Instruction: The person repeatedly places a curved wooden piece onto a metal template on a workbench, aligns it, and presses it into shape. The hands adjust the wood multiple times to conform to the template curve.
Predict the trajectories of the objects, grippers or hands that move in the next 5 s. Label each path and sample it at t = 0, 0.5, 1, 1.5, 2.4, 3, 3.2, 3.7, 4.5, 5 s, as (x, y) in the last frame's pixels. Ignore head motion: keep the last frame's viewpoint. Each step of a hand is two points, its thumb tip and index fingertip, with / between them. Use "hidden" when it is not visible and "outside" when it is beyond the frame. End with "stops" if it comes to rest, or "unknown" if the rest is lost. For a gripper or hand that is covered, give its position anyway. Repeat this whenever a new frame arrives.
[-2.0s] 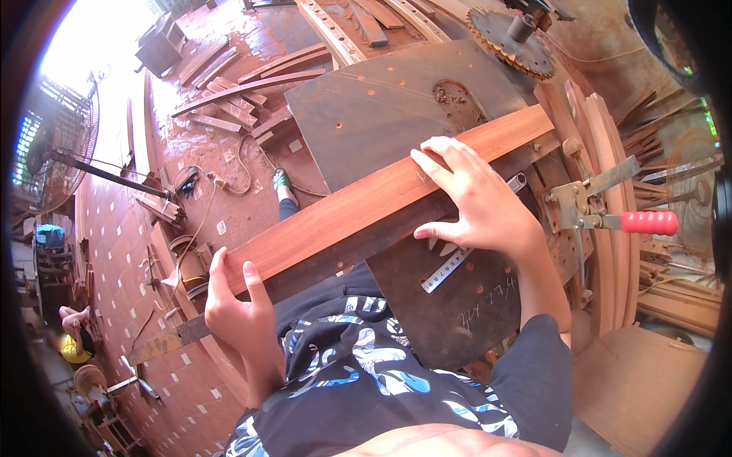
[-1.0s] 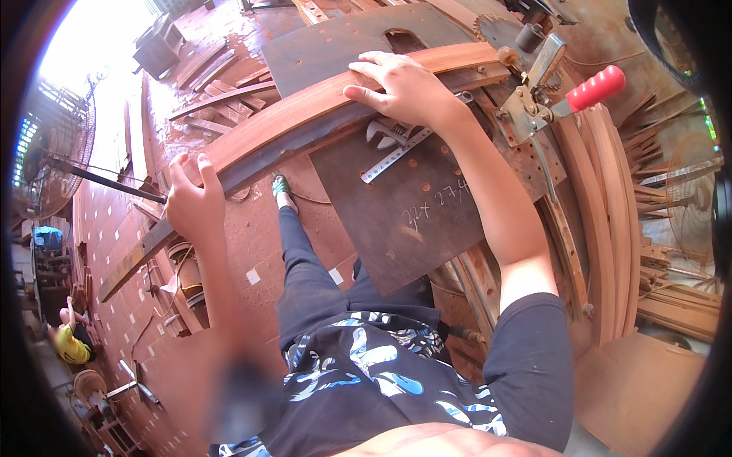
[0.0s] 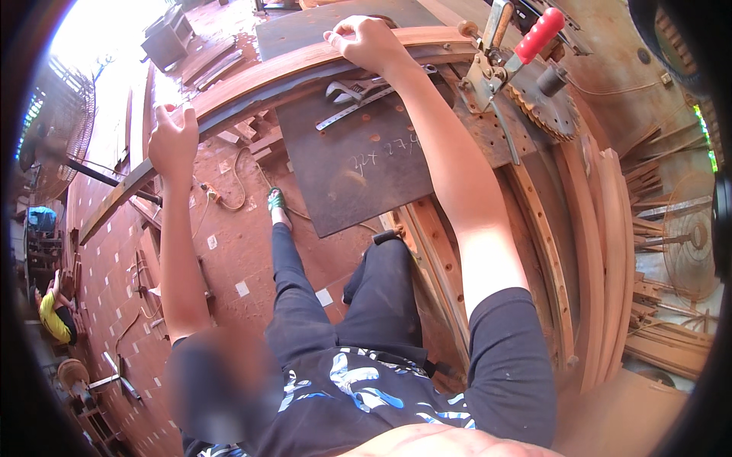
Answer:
curved reddish wooden piece: (311, 57) (312, 56) (307, 65) (317, 69) (321, 71) (314, 76) (311, 75) (308, 68) (310, 54) (309, 59)
sliding metal table with guide bar and clamp: (357, 139) (364, 123) (360, 140) (370, 147) (371, 147) (370, 143) (369, 142) (369, 146) (368, 131) (367, 126)
left hand: (186, 108)/(172, 107) (193, 105)/(176, 107) (196, 110)/(178, 112) (194, 120)/(182, 122) (296, 117)/(268, 76) (302, 108)/(276, 80) (297, 88)/(275, 83) (287, 65)/(260, 84) (281, 53)/(252, 71) (273, 56)/(259, 74)
right hand: (325, 37)/(336, 35) (322, 42)/(340, 46) (328, 45)/(345, 53) (330, 57)/(346, 58) (331, 55)/(346, 61) (334, 54)/(347, 58) (334, 52)/(348, 56) (331, 44)/(347, 48) (333, 33)/(346, 34) (343, 29)/(353, 39)

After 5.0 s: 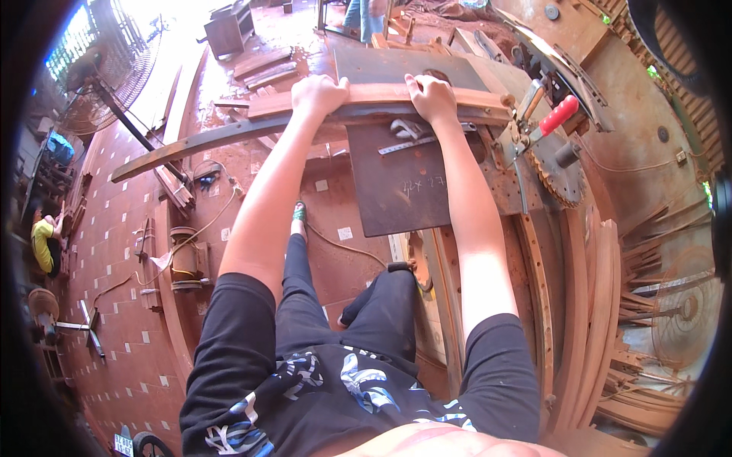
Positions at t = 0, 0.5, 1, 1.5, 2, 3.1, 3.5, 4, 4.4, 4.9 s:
curved reddish wooden piece: (375, 94) (378, 101) (379, 108) (370, 114) (370, 118) hidden hidden hidden (374, 84) (368, 85)
sliding metal table with guide bar and clamp: (409, 163) (414, 169) (421, 178) (416, 182) (418, 192) (415, 143) (402, 133) (396, 129) (409, 143) (409, 145)
left hand: (347, 82)/(329, 93) (352, 87)/(332, 102) (353, 97)/(332, 110) (355, 106)/(334, 116) (359, 108)/(333, 118) (350, 63)/(337, 64) (347, 61)/(334, 57) (339, 65)/(322, 60) (347, 70)/(335, 77) (345, 73)/(334, 81)
right hand: (409, 76)/(414, 86) (410, 82)/(416, 92) (406, 97)/(415, 100) (408, 109)/(418, 101) (410, 114)/(419, 101) (398, 67)/(403, 66) (393, 61)/(392, 59) (393, 66)/(392, 65) (399, 73)/(402, 69) (399, 73)/(402, 72)

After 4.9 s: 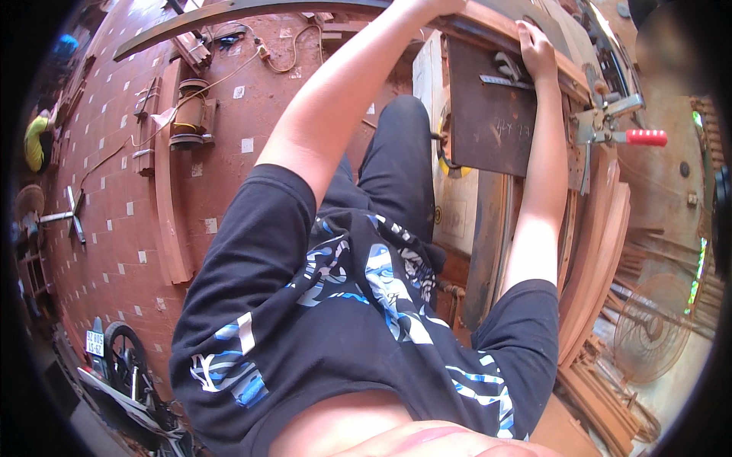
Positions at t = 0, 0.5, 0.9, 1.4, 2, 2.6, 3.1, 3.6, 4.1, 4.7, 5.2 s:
curved reddish wooden piece: (478, 16) (478, 32) (494, 77) (493, 88) (494, 93) (486, 34) outside outside outside (490, 28) (481, 34)
sliding metal table with guide bar and clamp: (498, 103) (495, 129) (504, 183) (508, 190) (515, 188) (496, 132) (488, 60) (482, 53) (487, 55) (496, 109) (488, 126)
left hand: outside (462, 15)/(426, 11) (478, 63)/(441, 52) (482, 108)/(458, 56) (480, 135)/(476, 64) (474, 61)/(467, 10) (467, 7)/outside (465, 2)/outside (467, 7)/outside (472, 52)/(458, 2) (473, 64)/(455, 10)
right hand: (518, 23)/(517, 20) (517, 39)/(515, 38) (530, 85)/(536, 81) (528, 96)/(536, 93) (531, 100)/(538, 97) (516, 41)/(520, 43) outside outside outside (511, 32)/(512, 35) (507, 39)/(508, 41)

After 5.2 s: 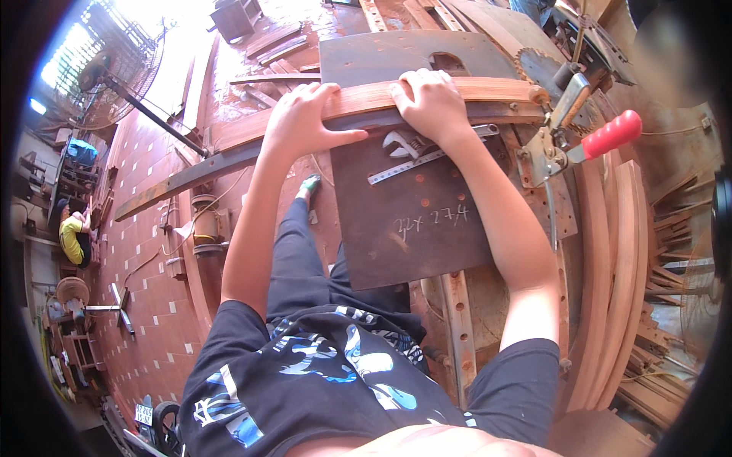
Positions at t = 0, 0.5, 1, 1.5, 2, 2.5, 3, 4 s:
curved reddish wooden piece: (368, 98) (378, 93) (377, 93) (377, 99) (366, 125) (362, 139) (367, 117) (377, 70)
sliding metal table with guide bar and clamp: (414, 185) (428, 187) (431, 193) (431, 204) (411, 212) (395, 203) (420, 232) (425, 147)
left hand: (364, 135)/(336, 90) (374, 133)/(351, 82) (373, 130)/(350, 83) (375, 137)/(336, 102) (365, 163)/(330, 113) (366, 180)/(329, 122) (363, 162)/(326, 120) (372, 106)/(338, 64)
right hand: (397, 87)/(408, 86) (412, 81)/(420, 75) (416, 79)/(424, 73) (423, 82)/(429, 76) (416, 106)/(424, 97) (417, 117)/(420, 104) (421, 98)/(424, 90) (406, 59)/(414, 55)

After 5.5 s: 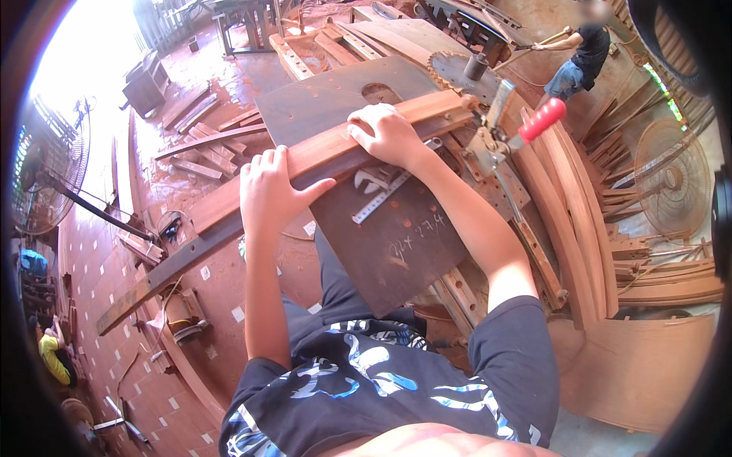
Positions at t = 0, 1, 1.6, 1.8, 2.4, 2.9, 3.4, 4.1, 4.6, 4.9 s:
curved reddish wooden piece: (329, 145) (330, 163) (325, 157) (323, 156) (322, 146) (318, 134) (321, 126) (298, 102) (304, 111) (310, 113)
sliding metal table with guide bar and clamp: (391, 215) (391, 219) (390, 212) (389, 216) (390, 214) (383, 196) (381, 192) (362, 157) (371, 170) (369, 167)
left hand: (332, 182)/(282, 150) (338, 201)/(289, 161) (333, 193)/(286, 156) (332, 190)/(285, 154) (330, 178)/(281, 149) (320, 158)/(276, 136) (310, 147)/(275, 128) (298, 123)/(266, 123) (297, 126)/(269, 126) (298, 128)/(272, 118)
right hand: (353, 129)/(354, 121) (363, 145)/(362, 131) (360, 141)/(359, 126) (359, 137)/(359, 123) (355, 130)/(355, 115) (347, 118)/(348, 106) (354, 107)/(360, 99) (340, 78)/(342, 72) (339, 94)/(341, 85) (344, 98)/(348, 87)

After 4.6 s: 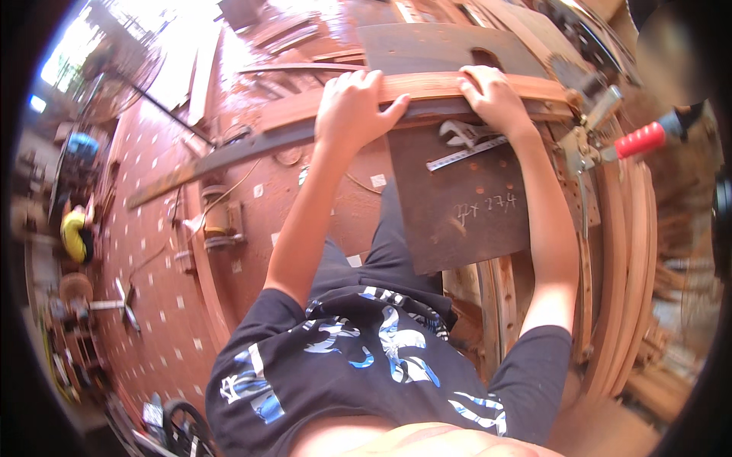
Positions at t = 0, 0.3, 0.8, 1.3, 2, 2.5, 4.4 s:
curved reddish wooden piece: (417, 86) (424, 90) (419, 102) (420, 99) (422, 87) (419, 74) (438, 83)
sliding metal table with guide bar and clamp: (467, 177) (467, 175) (462, 171) (462, 169) (465, 172) (464, 159) (451, 168)
left hand: (405, 100)/(374, 87) (406, 103)/(380, 81) (406, 123)/(380, 87) (414, 137)/(384, 85) (410, 127)/(388, 73) (411, 101)/(384, 63) (310, 91)/(295, 96)
right hand: (461, 82)/(465, 71) (465, 88)/(472, 76) (467, 98)/(472, 83) (464, 102)/(471, 79) (461, 96)/(469, 69) (454, 84)/(468, 60) (459, 73)/(467, 79)

